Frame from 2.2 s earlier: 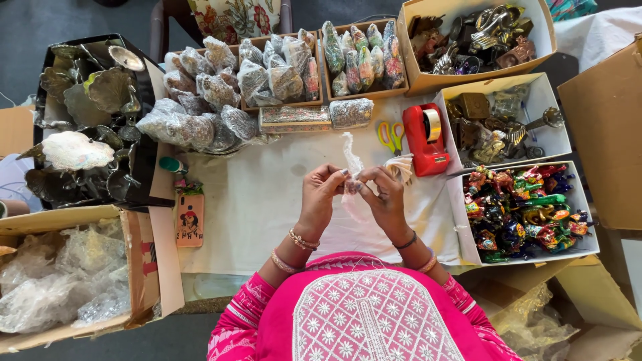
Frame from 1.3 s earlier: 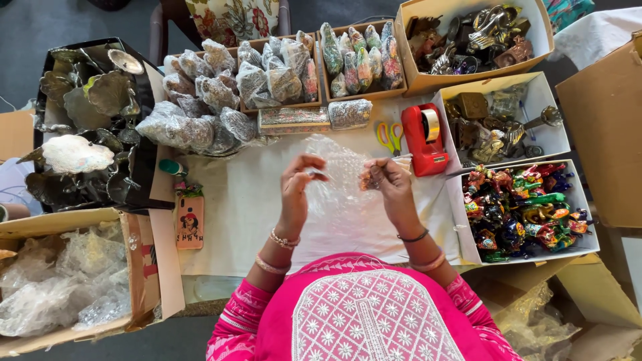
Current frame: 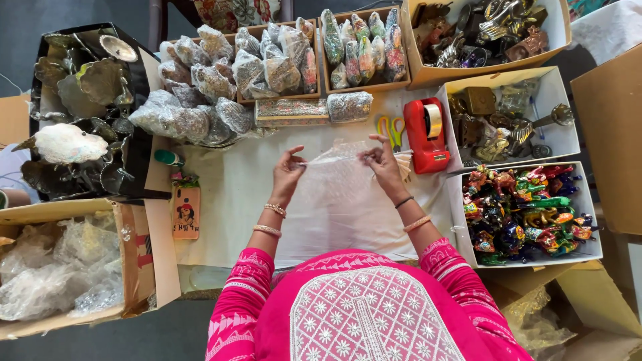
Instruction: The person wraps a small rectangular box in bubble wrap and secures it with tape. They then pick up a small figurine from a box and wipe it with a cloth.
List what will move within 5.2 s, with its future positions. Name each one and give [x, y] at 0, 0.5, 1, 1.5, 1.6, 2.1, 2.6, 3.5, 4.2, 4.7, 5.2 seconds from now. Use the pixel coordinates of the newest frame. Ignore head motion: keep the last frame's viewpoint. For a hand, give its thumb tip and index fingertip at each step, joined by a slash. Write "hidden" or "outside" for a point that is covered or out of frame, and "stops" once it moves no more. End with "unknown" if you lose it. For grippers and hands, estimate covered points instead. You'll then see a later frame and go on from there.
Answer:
clear bubble wrap sheet: [339, 170] [333, 169] [343, 161] [342, 168] [344, 168] [343, 155] stops
small hinged brass box: [480, 100] [480, 100] [480, 100] [480, 100] [480, 100] [480, 100] [480, 100] [480, 94] [466, 111] [354, 169] [348, 171]
left hand: [307, 167]/[302, 146] [310, 194]/[314, 192] [341, 192]/[334, 164] [338, 199]/[332, 168] [339, 198]/[334, 167] [340, 196]/[333, 166] [335, 192]/[331, 166] [327, 185]/[332, 179] [354, 177]/[359, 173] [353, 170]/[352, 149] [349, 186]/[344, 150]
right hand: [364, 158]/[371, 138] [367, 182]/[359, 180] [353, 193]/[358, 164] [359, 192]/[365, 166] [360, 194]/[366, 168] [398, 219]/[402, 200] [428, 204]/[427, 195] [468, 103]/[491, 92] [484, 112]/[467, 105] [354, 181]/[356, 152] [350, 188]/[349, 154]

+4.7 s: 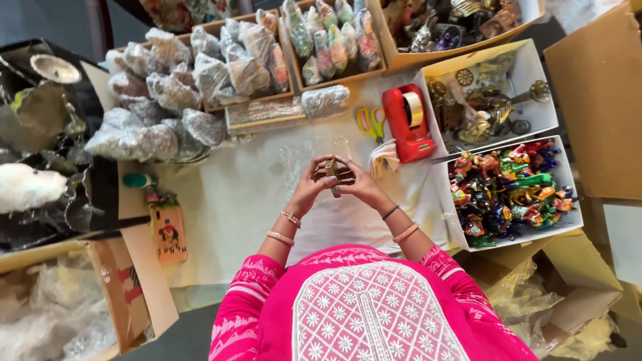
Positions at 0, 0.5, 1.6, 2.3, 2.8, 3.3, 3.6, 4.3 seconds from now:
small hinged brass box: [334, 175] [326, 181] [330, 171] [328, 173] [330, 173] [315, 177] [313, 182] [323, 197]
white wiping cloth: [384, 157] [384, 157] [384, 157] [384, 157] [384, 157] [384, 157] [385, 162] [323, 177]
left hand: [333, 179]/[330, 156] [331, 197]/[321, 159] [327, 184]/[322, 164] [330, 197]/[325, 160] [326, 193]/[304, 154] [284, 166]/[310, 150] [286, 166]/[320, 159] [302, 166]/[332, 166]
right hand: [336, 189]/[333, 157] [332, 198]/[327, 161] [346, 161]/[323, 159] [341, 171]/[326, 152] [344, 183]/[361, 151] [331, 201]/[347, 177] [383, 174]/[381, 162] [328, 187]/[319, 186]

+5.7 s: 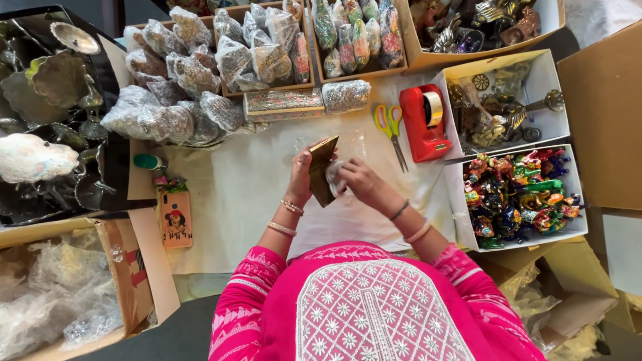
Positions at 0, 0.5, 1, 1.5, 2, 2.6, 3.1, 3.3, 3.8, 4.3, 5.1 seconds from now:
small hinged brass box: [322, 170] [315, 162] [343, 171] [341, 171] [353, 157] [328, 177] [326, 174] [321, 177] [336, 179] [342, 188] [338, 196]
white wiping cloth: [336, 178] [346, 179] [377, 141] [353, 155] [317, 160] [357, 163] [344, 148] [349, 173] [412, 164] stops
left hand: [305, 154]/[326, 139] [285, 143]/[308, 128] [327, 169]/[335, 156] [341, 175]/[348, 166] [322, 156]/[337, 151] [310, 157]/[326, 160] [306, 157]/[323, 159] [299, 159]/[317, 163] [338, 200]/[337, 193] [345, 208]/[340, 173] [343, 204]/[330, 185]
right hand: [344, 185]/[335, 179] [353, 182]/[347, 175] [385, 141]/[375, 137] [361, 153]/[355, 141] [332, 172]/[331, 155] [372, 166]/[363, 156] [354, 166]/[341, 160] [359, 172]/[352, 178] [381, 166]/[386, 158] [354, 175]/[345, 169] [342, 196]/[337, 185]

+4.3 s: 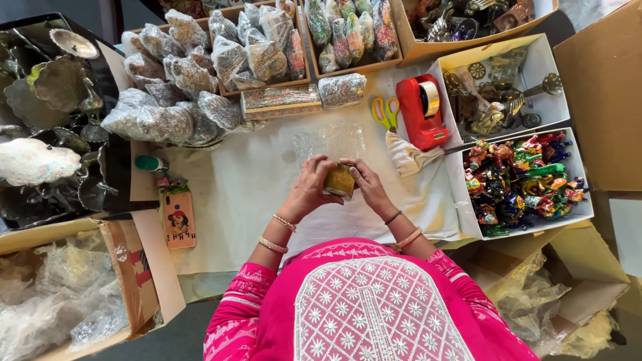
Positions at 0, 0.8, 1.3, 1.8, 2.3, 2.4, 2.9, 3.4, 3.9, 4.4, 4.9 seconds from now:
clear bubble wrap sheet: [329, 147] [329, 147] [325, 157] [327, 159] [329, 161] [331, 159] [340, 151] [345, 151] [339, 150] stops
small hinged brass box: [339, 182] [335, 190] [351, 164] [339, 159] [336, 160] [337, 159] [339, 155] [336, 154] stops
left hand: [342, 201]/[335, 166] [340, 197]/[327, 179] [315, 193]/[312, 178] [313, 195]/[315, 180] [314, 153]/[298, 141] [315, 148]/[307, 144] [335, 164]/[338, 155] [337, 180]/[340, 162] [336, 182]/[340, 168] [314, 187]/[319, 168] [320, 176]/[323, 172]
right hand: [351, 168]/[342, 163] [339, 189]/[334, 179] [360, 170]/[369, 153] [343, 168]/[355, 150] [339, 168]/[352, 150] [340, 168]/[352, 149] [340, 165]/[351, 147] [357, 178]/[368, 168] [341, 155]/[345, 154] [335, 164]/[336, 152] [334, 165]/[334, 153]

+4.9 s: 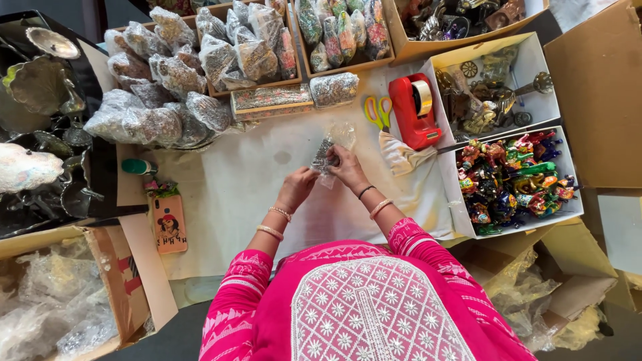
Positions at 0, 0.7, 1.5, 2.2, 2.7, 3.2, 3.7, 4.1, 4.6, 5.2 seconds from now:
clear bubble wrap sheet: [332, 155] [334, 147] [338, 155] [332, 163] [327, 162] [326, 167] [329, 173] [332, 169] [333, 165] [339, 164]
small hinged brass box: [326, 155] [330, 152] [333, 155] [336, 159] [331, 161] [348, 148] [336, 148] [334, 161] stops
left hand: [315, 178]/[318, 174] [325, 149]/[321, 140] [326, 179]/[328, 167] [304, 169]/[308, 165] [323, 169]/[317, 176] [319, 183]/[316, 167] [325, 196]/[312, 163] [325, 195]/[311, 162] [325, 186]/[313, 162] [336, 178]/[335, 150]
right hand: [329, 167]/[329, 155] [324, 166]/[332, 146] [345, 160]/[345, 150] [358, 172]/[358, 170] [332, 180]/[334, 148] [344, 164]/[355, 138] [346, 151]/[340, 140] [338, 160]/[342, 156] [360, 180]/[363, 176] [363, 180]/[364, 179]

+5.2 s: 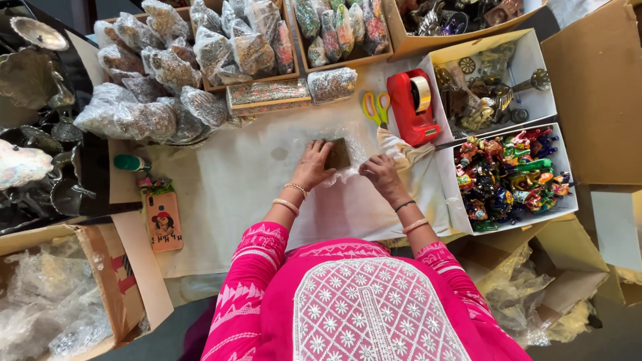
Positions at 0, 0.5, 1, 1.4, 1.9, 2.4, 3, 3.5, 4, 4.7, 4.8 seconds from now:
left hand: [333, 172]/[333, 144] [333, 173]/[330, 146] [337, 184]/[336, 164] [315, 186]/[317, 181] [323, 183]/[324, 181] [334, 173]/[333, 150] [331, 179]/[331, 157] [333, 184]/[330, 163] [326, 172]/[342, 162] [331, 173]/[337, 163] [332, 173]/[336, 164]
right hand: [361, 174]/[362, 172] [351, 179]/[351, 165] [356, 182]/[358, 178] [365, 177]/[368, 175] [367, 175]/[369, 173] [367, 179]/[364, 166] [358, 176]/[363, 170] [354, 158]/[361, 153] [354, 156]/[366, 137] [338, 172]/[338, 160] [337, 174]/[338, 160]

